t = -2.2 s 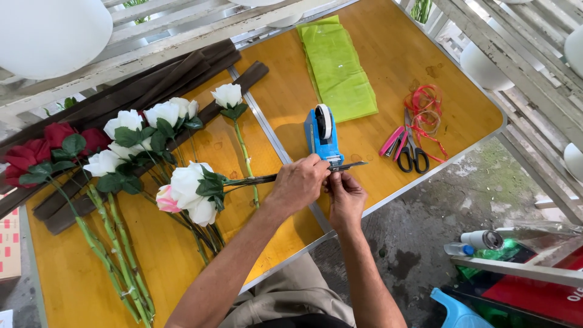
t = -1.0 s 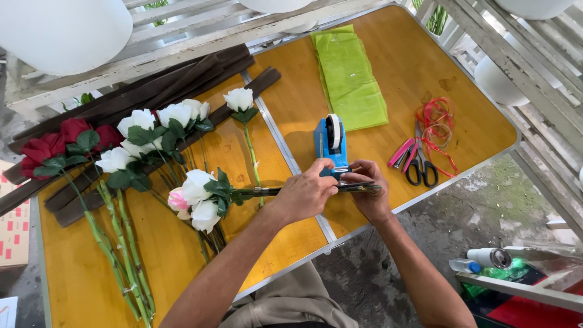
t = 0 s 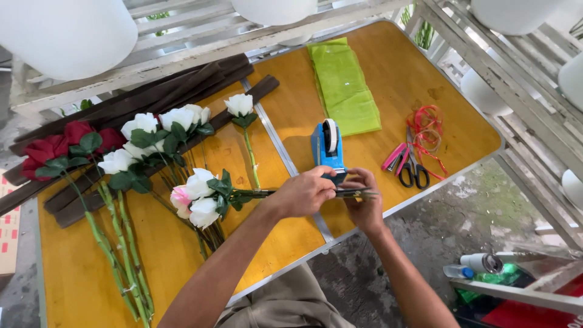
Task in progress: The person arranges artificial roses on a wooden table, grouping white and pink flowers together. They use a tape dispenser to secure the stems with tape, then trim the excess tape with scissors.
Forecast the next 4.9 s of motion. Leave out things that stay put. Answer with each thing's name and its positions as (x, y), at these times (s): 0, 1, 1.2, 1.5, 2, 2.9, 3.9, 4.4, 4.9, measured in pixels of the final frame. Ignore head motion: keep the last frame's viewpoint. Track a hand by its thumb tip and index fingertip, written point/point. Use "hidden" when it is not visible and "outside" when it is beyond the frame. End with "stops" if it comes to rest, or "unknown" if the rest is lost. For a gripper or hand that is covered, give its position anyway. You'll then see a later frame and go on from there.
bunch of white and pink artificial roses: (230, 195) (156, 210) (148, 209) (139, 205) (111, 216) (183, 130) (170, 117) (143, 137) (149, 134)
left hand: (335, 193)/(332, 199) (275, 196)/(277, 170) (273, 196)/(263, 169) (257, 194)/(262, 178) (221, 209)/(230, 189) (257, 208)/(255, 204) (244, 203)/(243, 203) (239, 208)/(239, 205) (225, 205)/(231, 206)
right hand: (339, 191)/(337, 184) (295, 201)/(294, 207) (302, 199)/(285, 203) (288, 194)/(280, 202) (273, 199)/(267, 213) (274, 217)/(270, 221) (254, 238)/(257, 215) (252, 229)/(254, 212) (258, 236)/(255, 229)

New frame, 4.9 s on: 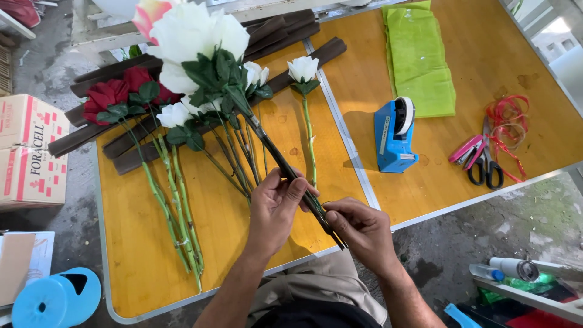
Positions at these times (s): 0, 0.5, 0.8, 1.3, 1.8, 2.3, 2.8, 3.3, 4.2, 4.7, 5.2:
bunch of white and pink artificial roses: (230, 91) (241, 84) (253, 77) (276, 75) (348, 90) (300, 97) (292, 80) (239, 77) (226, 68) (257, 72) (226, 78)
left hand: (305, 181)/(306, 182) (309, 182)/(310, 180) (313, 179)/(316, 182) (313, 183)/(318, 192) (326, 201)/(329, 202) (310, 202)/(313, 201) (305, 197)/(306, 197) (283, 173)/(290, 184) (278, 184)/(281, 188) (289, 189)/(293, 191) (278, 179)/(284, 180)
right hand: (328, 217)/(323, 208) (326, 214)/(322, 207) (320, 206)/(316, 198) (319, 216)/(317, 206) (321, 218)/(319, 211) (314, 217)/(310, 211) (311, 217)/(308, 201) (296, 209)/(289, 197) (296, 198)/(291, 197) (298, 202)/(294, 209) (300, 211)/(300, 202)

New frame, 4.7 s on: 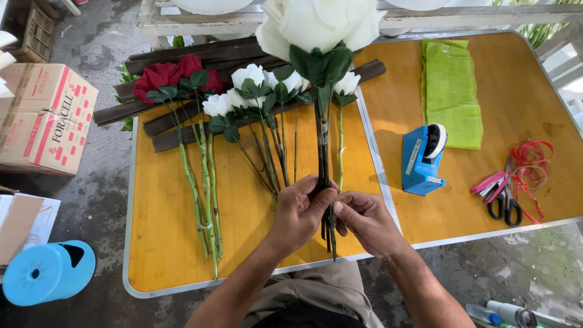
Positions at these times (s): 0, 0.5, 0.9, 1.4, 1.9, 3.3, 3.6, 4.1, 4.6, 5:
bunch of white and pink artificial roses: (322, 77) (290, 79) (275, 81) (290, 78) (292, 83) (255, 213) (250, 220) (259, 218) (261, 218) (270, 225)
left hand: (335, 189)/(337, 192) (324, 179)/(328, 181) (320, 177)/(323, 168) (328, 175)/(318, 148) (344, 175)/(331, 155) (351, 177)/(359, 169) (345, 175)/(353, 171) (346, 182)/(348, 178) (354, 219)/(356, 214) (363, 235)/(363, 233)
right hand: (333, 205)/(327, 211) (333, 215)/(333, 205) (333, 204)/(329, 197) (334, 215)/(332, 203) (349, 206)/(341, 201) (358, 179)/(351, 176) (351, 181)/(344, 173) (418, 181)/(414, 181) (435, 165)/(427, 174) (442, 165)/(435, 177)

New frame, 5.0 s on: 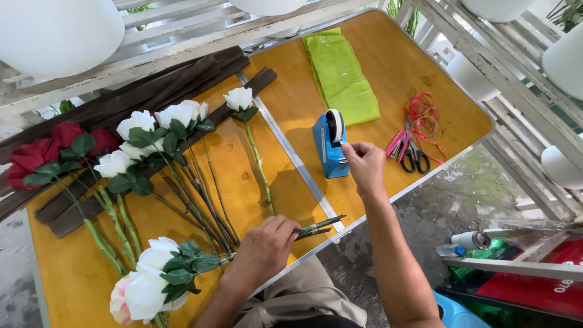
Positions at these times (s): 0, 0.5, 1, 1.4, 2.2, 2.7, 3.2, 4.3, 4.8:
bunch of white and pink artificial roses: (199, 264) (194, 269) (192, 270) (187, 275) (174, 284) (149, 290) (153, 287) (154, 290) (149, 289)
left hand: (295, 235)/(295, 233) (290, 240)/(291, 237) (288, 242)/(289, 239) (276, 237)/(277, 233) (261, 214)/(260, 205) (255, 216)/(246, 200) (251, 217)/(253, 209) (226, 208)/(224, 197) (218, 205)/(219, 197)
right hand: (344, 143)/(344, 156) (358, 160)/(352, 163) (354, 164)/(353, 176) (348, 168)/(348, 174) (300, 209)/(294, 215) (266, 228)/(261, 230) (266, 226)/(263, 230) (245, 216)/(255, 178) (232, 217)/(239, 183)

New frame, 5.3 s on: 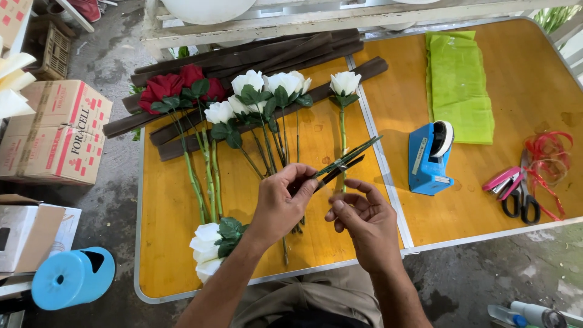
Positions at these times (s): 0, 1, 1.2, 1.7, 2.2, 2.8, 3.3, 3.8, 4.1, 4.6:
bunch of white and pink artificial roses: (239, 233) (230, 239) (233, 240) (235, 239) (239, 235) (238, 240) (238, 238) (234, 239) (229, 245) (231, 245)
left hand: (317, 181)/(317, 177) (318, 194)/(324, 189) (321, 194)/(325, 189) (321, 195)/(327, 191) (329, 186)/(328, 191) (317, 179)/(316, 187) (316, 184)/(312, 191) (315, 185)/(311, 188) (314, 190)/(314, 190) (308, 188)/(313, 187)
right hand: (337, 203)/(344, 185) (332, 201)/(343, 177) (328, 204)/(341, 179) (334, 201)/(355, 175) (332, 200)/(358, 173) (333, 197)/(334, 182) (325, 195)/(332, 183) (325, 188)/(323, 188) (324, 188)/(322, 189) (331, 198)/(327, 194)

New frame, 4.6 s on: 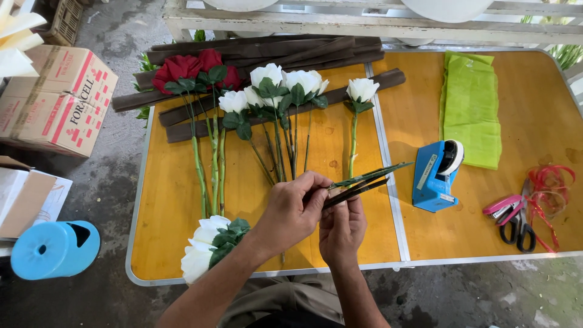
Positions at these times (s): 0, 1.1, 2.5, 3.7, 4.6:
bunch of white and pink artificial roses: (237, 235) (231, 243) (224, 240) (213, 236) (215, 232)
left hand: (325, 188)/(330, 188) (329, 216)/(343, 208) (323, 201)/(341, 196) (324, 200)/(328, 195) (317, 201)/(324, 204)
right hand: (341, 201)/(336, 197) (341, 190)/(341, 191) (341, 203)/(342, 195) (377, 223)/(372, 225) (328, 199)/(324, 187)

